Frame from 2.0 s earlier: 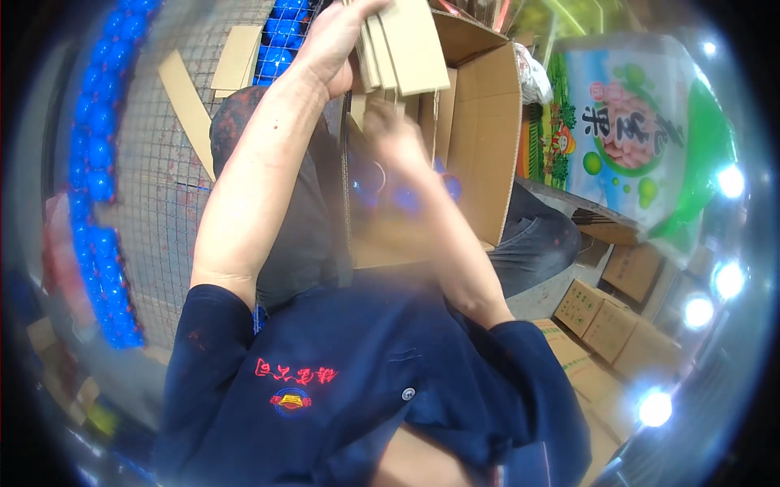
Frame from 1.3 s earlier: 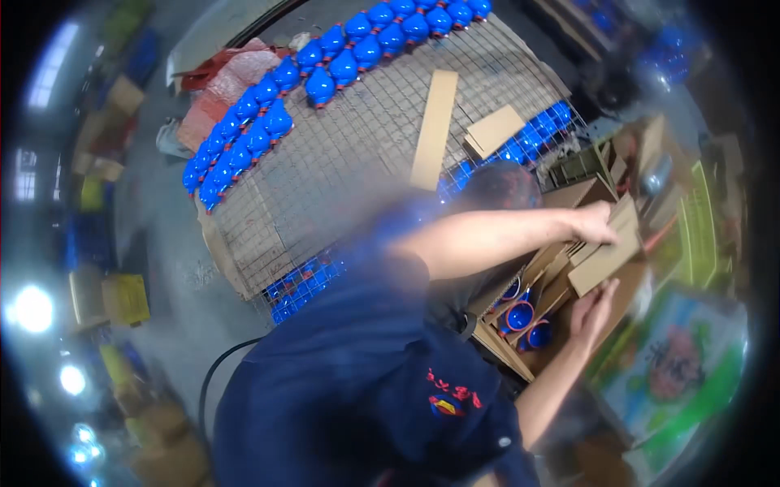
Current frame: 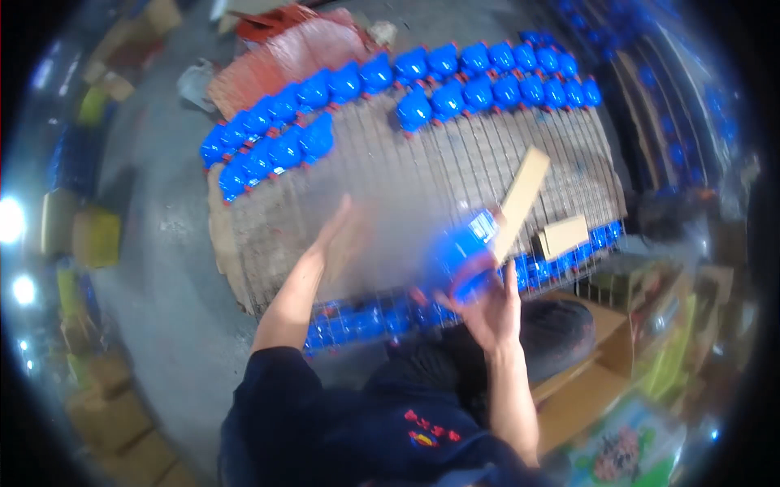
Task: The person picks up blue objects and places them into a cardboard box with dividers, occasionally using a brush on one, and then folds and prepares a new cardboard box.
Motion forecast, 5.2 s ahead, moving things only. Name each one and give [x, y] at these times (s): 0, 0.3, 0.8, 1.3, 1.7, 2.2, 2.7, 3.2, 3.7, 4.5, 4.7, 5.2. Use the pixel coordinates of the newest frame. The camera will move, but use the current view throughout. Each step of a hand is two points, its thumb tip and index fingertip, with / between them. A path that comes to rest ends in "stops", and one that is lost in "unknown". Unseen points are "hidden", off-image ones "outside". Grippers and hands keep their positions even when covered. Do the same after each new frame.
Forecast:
small stack of cardboard dividers: [347, 243] [335, 223] [315, 192] [443, 316] [461, 334] [558, 361] [384, 177] [374, 198] [450, 353] [491, 411] [513, 377] [620, 365]
blue red-rimmed meter housing: [463, 262] [497, 327] [504, 332] [600, 385] [528, 352] [556, 353] stops
blue red-rimmed meter housing: [317, 138] [317, 138] [339, 145] [487, 260] [520, 278] [624, 396] [539, 380] [555, 374] stops
blue red-rimmed meter housing: [414, 111] [414, 111] [414, 111] [414, 111] [414, 111] [414, 111] [414, 111] [410, 144] [554, 329] [597, 408] [580, 387] [559, 392]
left hand: [338, 195]/[361, 203] [310, 155]/[321, 163] [309, 152]/[321, 164] [472, 295]/[463, 303] [496, 315]/[499, 303] [595, 349]/[604, 327] [400, 139]/[379, 143] [387, 159]/[398, 175] [471, 301]/[499, 328] [500, 413]/[492, 400] [523, 385]/[511, 372] [635, 367]/[637, 349]
right hand: [518, 267]/[482, 257] [535, 307]/[503, 294] [556, 323]/[525, 307] [618, 375]/[614, 364] [541, 331]/[541, 327] [642, 383]/[643, 368] [551, 356]/[555, 354] [609, 354]/[618, 344] [527, 370]/[586, 336] [577, 411]/[598, 405] [564, 389]/[585, 385] [619, 378]/[611, 375]

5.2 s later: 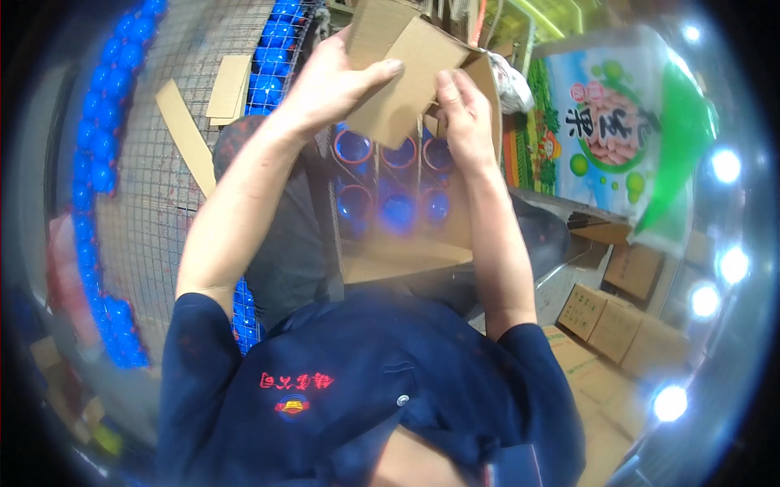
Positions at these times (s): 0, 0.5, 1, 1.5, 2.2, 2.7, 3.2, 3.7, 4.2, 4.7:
small stack of cardboard dividers: [400, 71] [360, 37] [378, 37] hidden hidden hidden hidden hidden hidden hidden
thick stack of cardboard dividers: [228, 88] [228, 88] [228, 88] [228, 88] [158, 166] [154, 301] [202, 312] [165, 334] [203, 337] [250, 260]
blue red-rimmed meter housing: [116, 313] [116, 313] [116, 313] [116, 313] [116, 313] [124, 292] [174, 248] [208, 265] [245, 257] [430, 121]
blue red-rimmed meter housing: [123, 336] [123, 336] [123, 336] [123, 336] [123, 336] [123, 336] [123, 336] [135, 325] [132, 306] [190, 177]
left hand: [390, 52]/[382, 34] [356, 11]/[362, 6] [368, 6]/[387, 12] [268, 54]/[226, 38] [147, 177]/[150, 164] [135, 317]/[146, 309] [154, 315]/[170, 297] [145, 331]/[150, 322] [158, 313]/[175, 308] [221, 213]/[233, 215]
right hand: [437, 77]/[431, 86] [375, 69]/[373, 63] [397, 108]/[400, 94] [472, 111]/[480, 85] [423, 83]/[427, 57] [208, 189]/[179, 179] [162, 233]/[169, 248] [227, 188]/[212, 222] [263, 178]/[219, 231] [442, 89]/[440, 83]

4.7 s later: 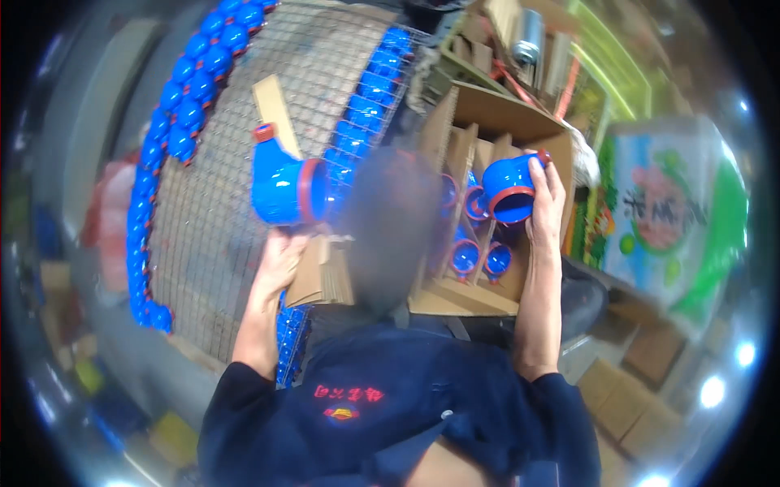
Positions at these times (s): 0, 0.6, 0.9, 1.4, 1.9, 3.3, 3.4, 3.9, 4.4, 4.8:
cardboard box with dividers: [487, 207] [487, 207] [487, 207] [487, 207] [487, 207] [487, 207] [487, 207] [487, 207] [490, 210] [512, 243]
thick stack of cardboard dividers: [322, 273] [323, 285] [381, 242] [221, 206] [218, 222] [223, 243] [223, 243] hidden hidden hidden
blue red-rimmed meter housing: [513, 186] [446, 154] stops
blue red-rimmed meter housing: [288, 183] [336, 171] [525, 159] [495, 173] [488, 157] stops
blue red-rimmed meter housing: [182, 144] [182, 144] [182, 144] [182, 144] [187, 169] [514, 162] [513, 181] [519, 176] stops
left hand: [308, 223]/[318, 228] [336, 230]/[347, 224] [406, 180]/[413, 160] [196, 178]/[201, 185] [193, 196]/[206, 193] [193, 228]/[188, 231] [186, 215]/[179, 218] [463, 83]/[471, 64] [439, 85]/[443, 78] [431, 147]/[409, 149]
right hand: [528, 160]/[525, 151] [461, 114]/[449, 110] [550, 130]/[536, 118] [485, 147]/[498, 140] [442, 138]/[449, 112] [517, 147]/[523, 147] [507, 154]/[510, 156] [532, 265]/[561, 263] [533, 281]/[542, 279] [571, 252]/[567, 249]

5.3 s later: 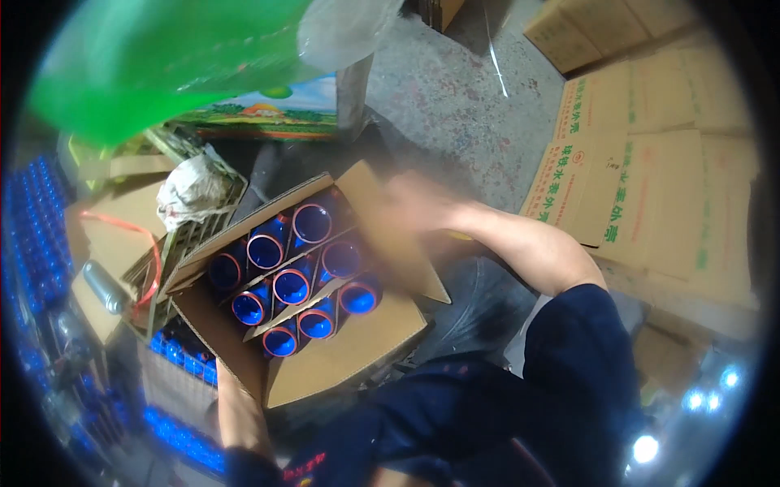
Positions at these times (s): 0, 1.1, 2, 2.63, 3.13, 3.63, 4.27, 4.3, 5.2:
cardboard box with dividers: [299, 290] [479, 119] [499, 112] [546, 98] [578, 93] [569, 80] stops
empty printed cardboard box: hidden outside outside outside outside outside outside outside [509, 53]
left hand: [208, 290]/[227, 272] [377, 132]/[379, 130] [393, 95]/[402, 96] [470, 74]/[464, 79] [521, 108]/[512, 104] [338, 258]/[330, 232] [316, 289]/[313, 269] [313, 282]/[309, 263] [410, 295]/[360, 228]
right hand: [386, 210]/[401, 206] [491, 197]/[496, 188] [444, 230]/[478, 207] [521, 169]/[525, 171] [568, 128]/[563, 138] [559, 202]/[561, 201] outside outside [530, 122]/[546, 120]

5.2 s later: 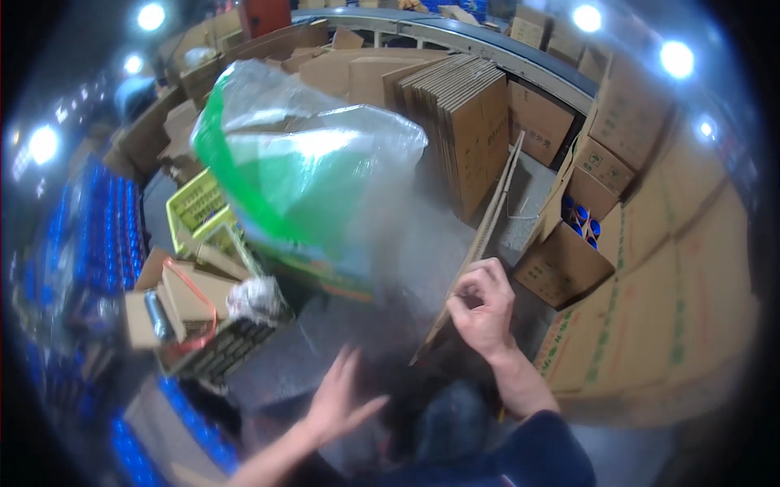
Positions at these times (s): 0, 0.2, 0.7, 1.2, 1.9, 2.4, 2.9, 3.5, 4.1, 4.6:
empty printed cardboard box: [478, 243] [466, 283] [308, 252] [242, 314] [247, 412] [274, 401] [249, 408] [277, 395] [284, 419] [276, 413]
left hand: [385, 403]/[360, 350] [420, 391]/[409, 356] [190, 472]/[195, 463] [242, 439]/[213, 435] [188, 402]/[168, 405] [233, 471]/[202, 444] [220, 467]/[193, 443] [268, 408]/[252, 388] [263, 411]/[241, 388] [321, 429]/[317, 416]
right hand: [461, 289]/[465, 286] [393, 392]/[391, 390] [496, 371]/[515, 323] [309, 469]/[268, 422] [248, 442]/[237, 415] [246, 331]/[238, 310] [272, 435]/[290, 435] [221, 365]/[222, 356] [275, 459]/[263, 446] [273, 460]/[281, 452]

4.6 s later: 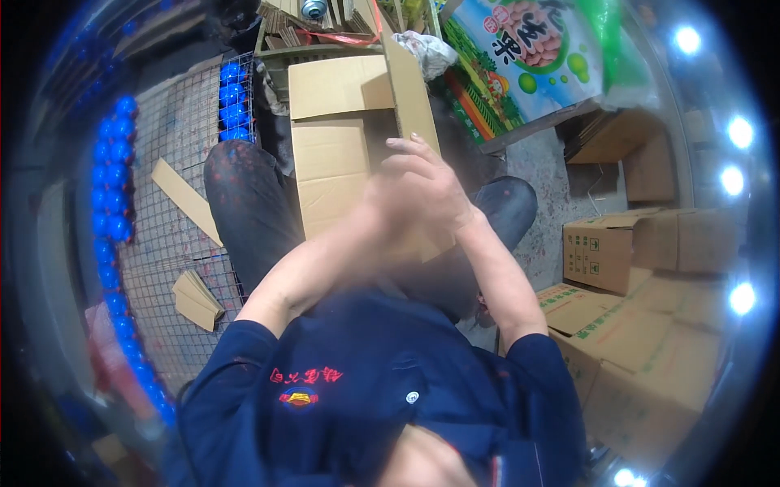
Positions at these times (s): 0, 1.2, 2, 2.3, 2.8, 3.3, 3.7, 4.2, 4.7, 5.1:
empty printed cardboard box: [366, 158] [377, 158] [430, 106] [382, 144] [357, 136] [343, 130] [337, 136] [323, 124] stops
large cardboard sheets: hidden hidden hidden outside outside outside outside outside [226, 114] [269, 151]
left hand: [408, 200]/[411, 186] [326, 140]/[295, 114] [261, 146]/[292, 110] [277, 160]/[293, 141] [262, 186]/[275, 158] [306, 270]/[318, 233] [339, 115]/[354, 112] [301, 88]/[312, 84] [189, 128]/[218, 121] [235, 204]/[246, 194]
right hand: [405, 184]/[404, 185] [415, 128]/[424, 106] [563, 152]/[535, 122] [474, 122]/[455, 117] [470, 124]/[447, 123] [430, 160]/[424, 127] [354, 45]/[358, 28] [272, 2]/outside [361, 157]/[336, 145] [378, 154]/[377, 143]

